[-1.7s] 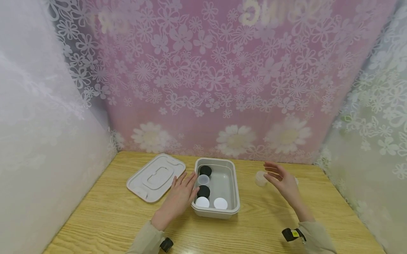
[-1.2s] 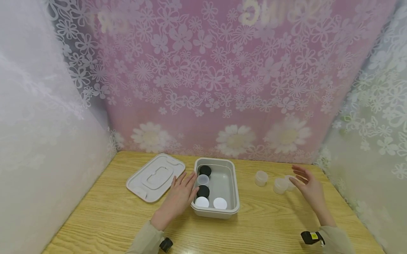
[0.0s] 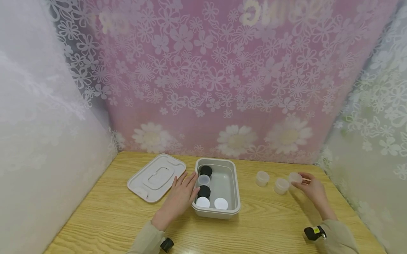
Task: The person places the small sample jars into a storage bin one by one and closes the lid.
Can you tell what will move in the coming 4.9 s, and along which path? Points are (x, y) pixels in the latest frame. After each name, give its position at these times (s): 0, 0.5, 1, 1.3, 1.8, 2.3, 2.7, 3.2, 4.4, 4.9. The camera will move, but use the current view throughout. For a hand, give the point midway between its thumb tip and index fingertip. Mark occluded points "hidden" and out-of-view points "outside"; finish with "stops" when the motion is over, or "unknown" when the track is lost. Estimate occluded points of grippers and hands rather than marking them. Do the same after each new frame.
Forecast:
small translucent sample jar: (294, 180) (288, 172) (273, 169) (263, 168) (242, 168) (227, 175) (222, 184) (220, 192) stops
right hand: (299, 177) (292, 171) (277, 168) (268, 166) (247, 166) (231, 173) (226, 183) (225, 190) (234, 171) (255, 170)

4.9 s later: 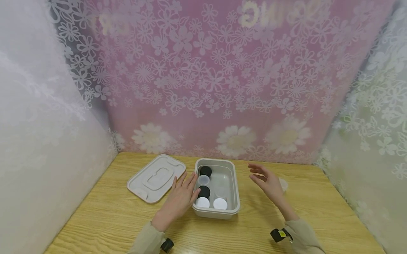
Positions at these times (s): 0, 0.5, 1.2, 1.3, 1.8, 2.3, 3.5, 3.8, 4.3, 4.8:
small translucent sample jar: (283, 186) (283, 186) (280, 186) (280, 186) (280, 186) (276, 180) (233, 167) (225, 169) (220, 178) (220, 182)
right hand: (254, 169) (281, 169) (285, 181) (284, 182) (284, 183) (280, 177) (237, 165) (228, 168) (225, 176) (227, 179)

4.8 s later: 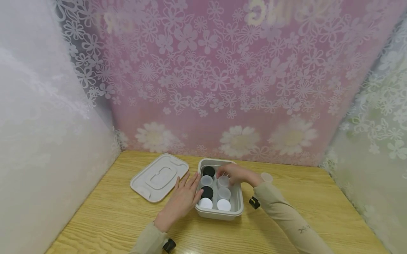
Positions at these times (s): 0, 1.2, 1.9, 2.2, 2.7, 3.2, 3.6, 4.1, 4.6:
small translucent sample jar: (266, 179) (266, 179) (266, 179) (266, 179) (266, 179) (261, 171) (252, 162) (234, 159) (226, 167)
right hand: (231, 180) (249, 157) (271, 165) (270, 171) (269, 175) (264, 168) (255, 159) (238, 158) (229, 166)

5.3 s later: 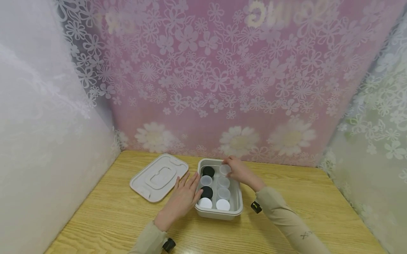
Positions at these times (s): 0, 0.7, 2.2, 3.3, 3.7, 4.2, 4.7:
right hand: (229, 170) (229, 170) (229, 170) (206, 170) (181, 176) (172, 189) (170, 196)

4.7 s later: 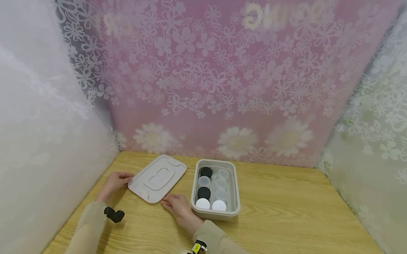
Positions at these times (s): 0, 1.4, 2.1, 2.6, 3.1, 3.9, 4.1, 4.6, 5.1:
white plastic bin lid: (158, 179) (153, 170) (165, 166) (184, 169) (198, 172) (209, 175) (211, 170) (214, 159) (217, 153)
left hand: (138, 177) (130, 175) (146, 168) (165, 161) (181, 166) (191, 167) (192, 164) (193, 158) (195, 157)
right hand: (168, 197) (170, 184) (189, 181) (209, 185) (226, 186) (238, 170) (238, 167) (241, 160) (244, 156)

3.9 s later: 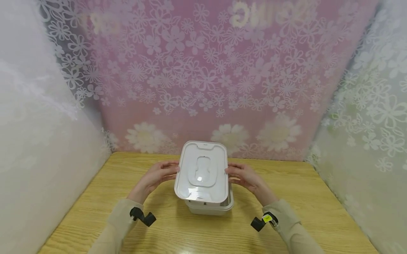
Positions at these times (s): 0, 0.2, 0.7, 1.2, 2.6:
white plastic bin lid: (202, 171) (204, 167) (206, 156) (209, 150) (214, 163)
left hand: (184, 165) (185, 162) (186, 155) (188, 155) (193, 161)
right hand: (230, 166) (231, 163) (233, 156) (236, 152) (242, 160)

